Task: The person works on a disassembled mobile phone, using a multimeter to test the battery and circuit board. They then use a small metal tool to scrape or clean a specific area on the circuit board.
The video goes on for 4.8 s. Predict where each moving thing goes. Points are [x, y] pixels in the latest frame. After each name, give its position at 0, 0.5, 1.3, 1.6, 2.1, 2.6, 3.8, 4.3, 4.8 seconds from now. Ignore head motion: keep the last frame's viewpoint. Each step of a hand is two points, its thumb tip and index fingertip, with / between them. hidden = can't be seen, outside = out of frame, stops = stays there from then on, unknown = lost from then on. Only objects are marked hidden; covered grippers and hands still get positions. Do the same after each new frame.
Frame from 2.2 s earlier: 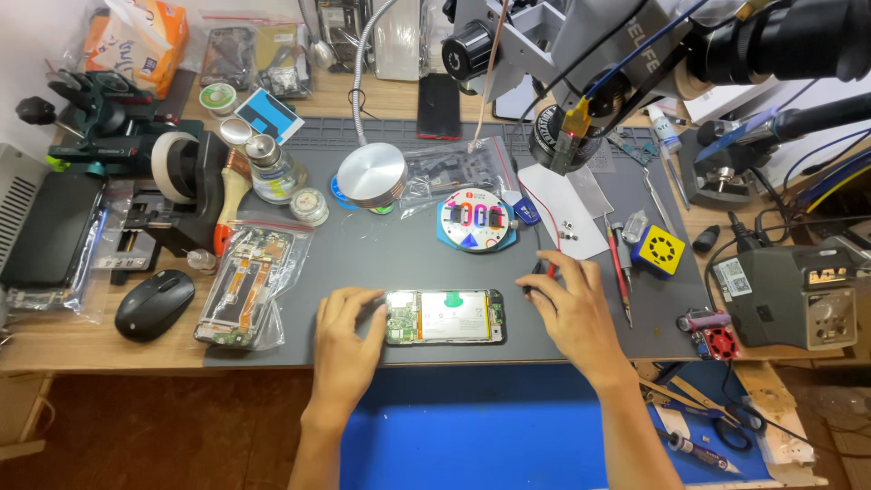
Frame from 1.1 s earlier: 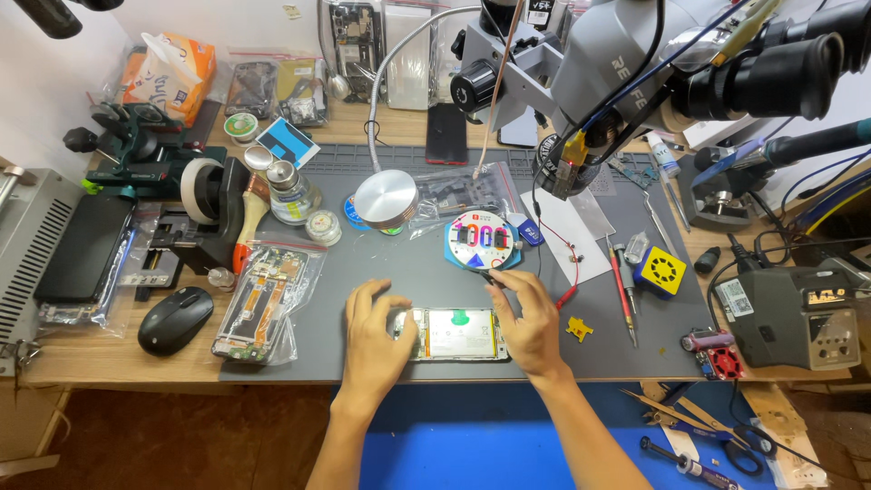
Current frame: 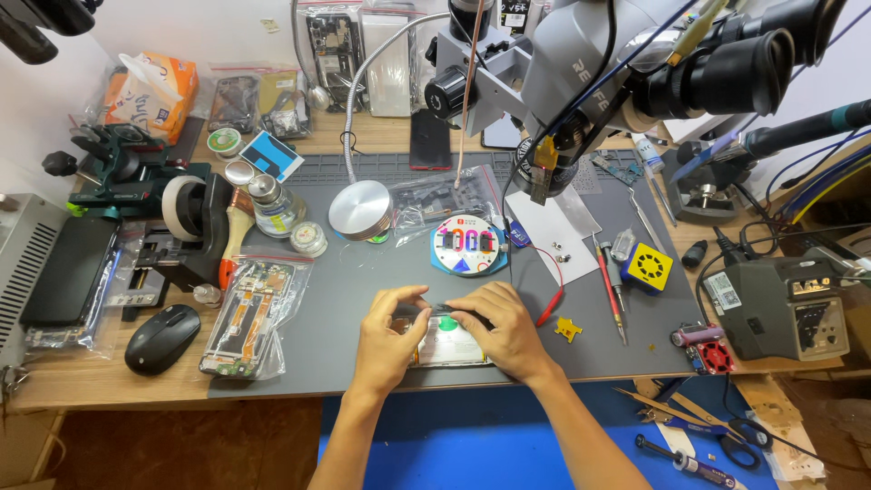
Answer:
disassembled mobile phone: [444, 340] [443, 341] [441, 341] [442, 341] [442, 340] [434, 344] [419, 345] [430, 344] [434, 347]
black test lead with clip: [448, 309] [447, 311] [458, 312] [462, 309] [462, 309] hidden hidden [456, 317] [469, 306]
left hand: [430, 313]/[428, 289] [433, 314]/[433, 292] [405, 335]/[405, 334] [401, 339]/[397, 340] [403, 334]/[400, 333] [354, 313]/[374, 300] [376, 330]/[389, 337] [367, 331]/[384, 331] [384, 343]/[402, 343]
right hand: [452, 312]/[448, 308] [449, 316]/[445, 308] [467, 297]/[463, 282] [480, 289]/[475, 281] [483, 287]/[477, 282] [442, 320]/[439, 316] [406, 327]/[416, 327] [456, 330]/[452, 314] [461, 372]/[470, 320]

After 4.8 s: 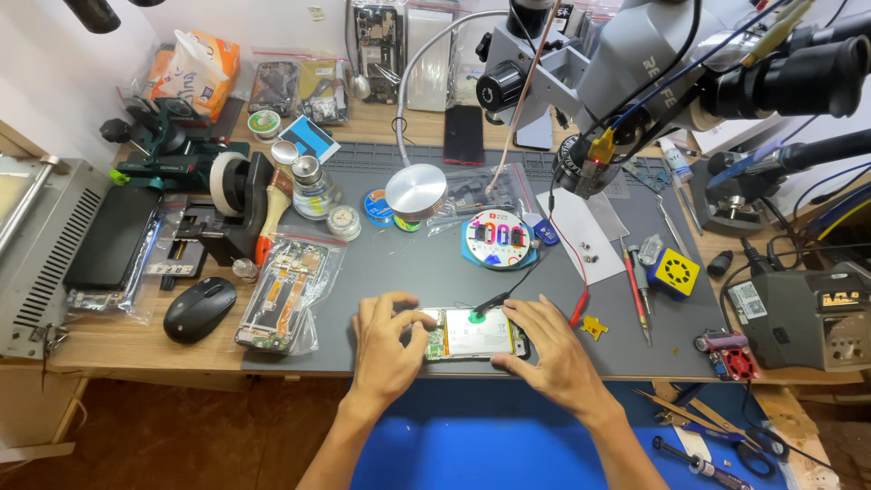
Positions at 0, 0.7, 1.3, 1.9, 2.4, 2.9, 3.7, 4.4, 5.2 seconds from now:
black test lead with clip: [491, 302] [491, 302] [488, 312] [519, 300] [519, 300] [519, 300] [519, 300] [504, 317] [503, 316]
red test lead probe: [582, 299] [582, 299] [582, 299] [583, 302] [568, 295] [573, 281] [530, 302] [474, 306] [472, 301]
red alligator clip: [576, 318] [576, 318] [576, 318] [594, 318] hidden hidden [598, 284] stops
left hand: [418, 327]/[435, 329] [427, 321]/[425, 290] [479, 337]/[481, 310] [448, 331]/[460, 297] [442, 318]/[456, 295] [445, 306]/[457, 283] [446, 305]/[457, 283] [455, 313]/[462, 285] [437, 307]/[452, 291]
right hand: [493, 360]/[504, 310] [504, 364]/[523, 333] [469, 327]/[481, 297] [575, 288]/[567, 281] [579, 309]/[582, 310] [584, 288]/[579, 290] [532, 308]/[530, 303] [474, 310]/[472, 302] [472, 306]/[471, 295]

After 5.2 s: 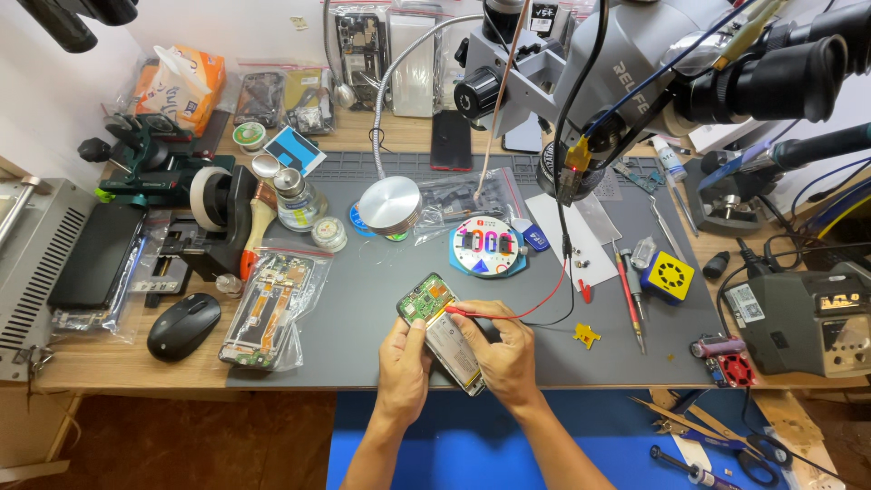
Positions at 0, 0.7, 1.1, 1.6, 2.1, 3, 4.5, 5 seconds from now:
black test lead with clip: [486, 328] [488, 328] [487, 327] [486, 327] [486, 327] [487, 327] [491, 332] [498, 343]
red test lead probe: [459, 310] [461, 308] [460, 308] [459, 309] [459, 309] [465, 310] [470, 320] [470, 326]

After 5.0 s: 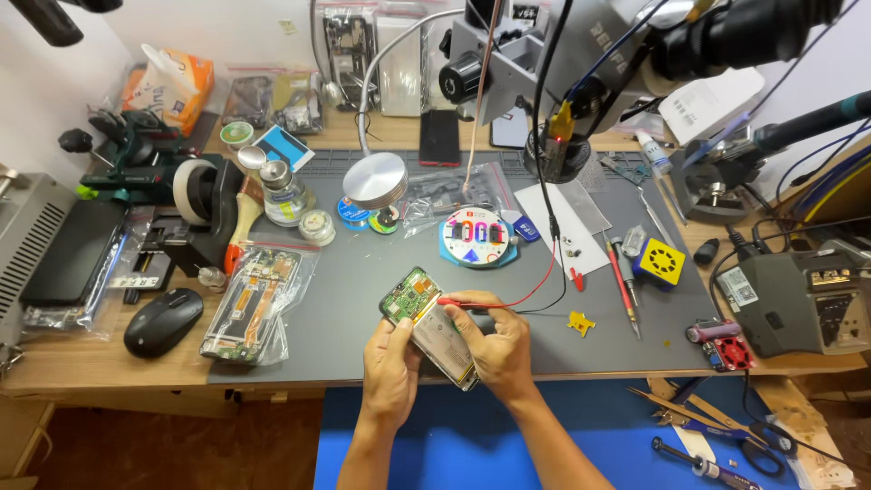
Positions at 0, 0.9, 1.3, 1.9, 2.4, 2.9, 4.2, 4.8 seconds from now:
disassembled mobile phone: [433, 328] [431, 325] [431, 324] [431, 324] [431, 324] [428, 324] [466, 331] [476, 343]
red test lead probe: [452, 302] [444, 298] [444, 297] [443, 298] [442, 298] [448, 302] [471, 298] [472, 316]
left hand: [407, 317]/[423, 298] [406, 316]/[422, 294] [406, 315]/[423, 295] [407, 315]/[423, 293] [406, 315]/[423, 295] [406, 324]/[410, 304] [460, 346]/[431, 278] [478, 347]/[480, 296]
right hand: [450, 308]/[447, 300] [442, 306]/[439, 295] [442, 305]/[439, 294] [441, 306]/[438, 295] [440, 305]/[437, 294] [443, 306]/[442, 299] [475, 303]/[473, 297] [481, 315]/[471, 308]

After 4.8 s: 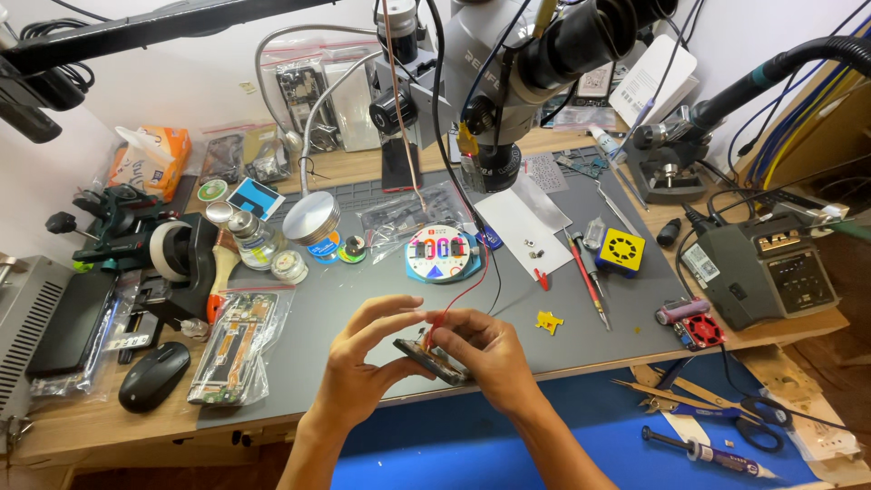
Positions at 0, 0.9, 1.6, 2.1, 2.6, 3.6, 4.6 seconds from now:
disassembled mobile phone: [433, 362] [444, 358] [429, 371] [426, 374] [430, 381] [434, 363] [432, 367]
left hand: [433, 365]/[423, 316] [452, 361]/[436, 343] [463, 417]/[422, 340] [463, 415]/[434, 341] [464, 408]/[444, 359] [450, 387]/[425, 354] [448, 400]/[427, 373]
right hand: [438, 333]/[430, 327] [447, 334]/[441, 327] [436, 345]/[431, 336] [432, 349]/[427, 346] [431, 349]/[427, 351] [450, 385]/[446, 357] [448, 393]/[443, 360]

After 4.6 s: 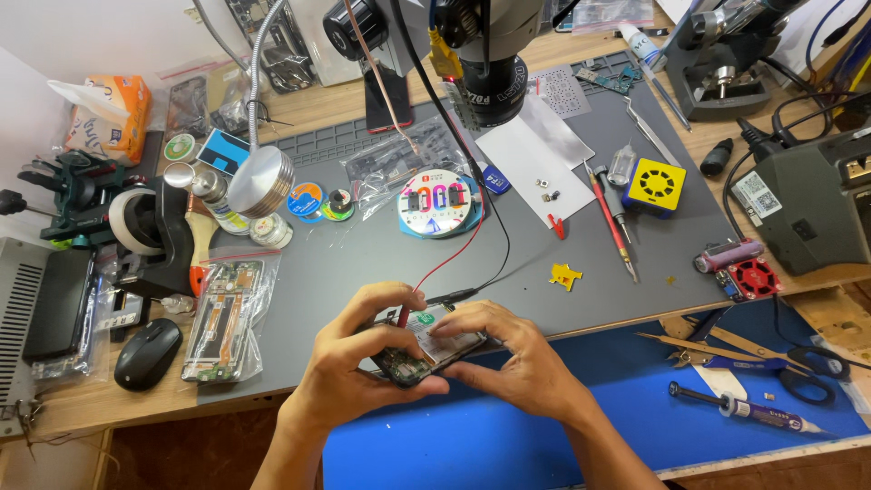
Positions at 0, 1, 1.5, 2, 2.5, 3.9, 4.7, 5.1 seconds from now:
disassembled mobile phone: [425, 346] [429, 316] [433, 313] [436, 309] stops
left hand: [442, 387]/[416, 357] [443, 325]/[417, 308] [450, 321]/[426, 305] [450, 318]/[427, 301] [454, 310]/[423, 305] [456, 307]/[426, 300] stops
right hand: [445, 371]/[438, 335] [459, 327]/[455, 323] [464, 325]/[461, 322] [465, 323]/[460, 319] [460, 318]/[462, 322] [460, 316]/[466, 322] stops

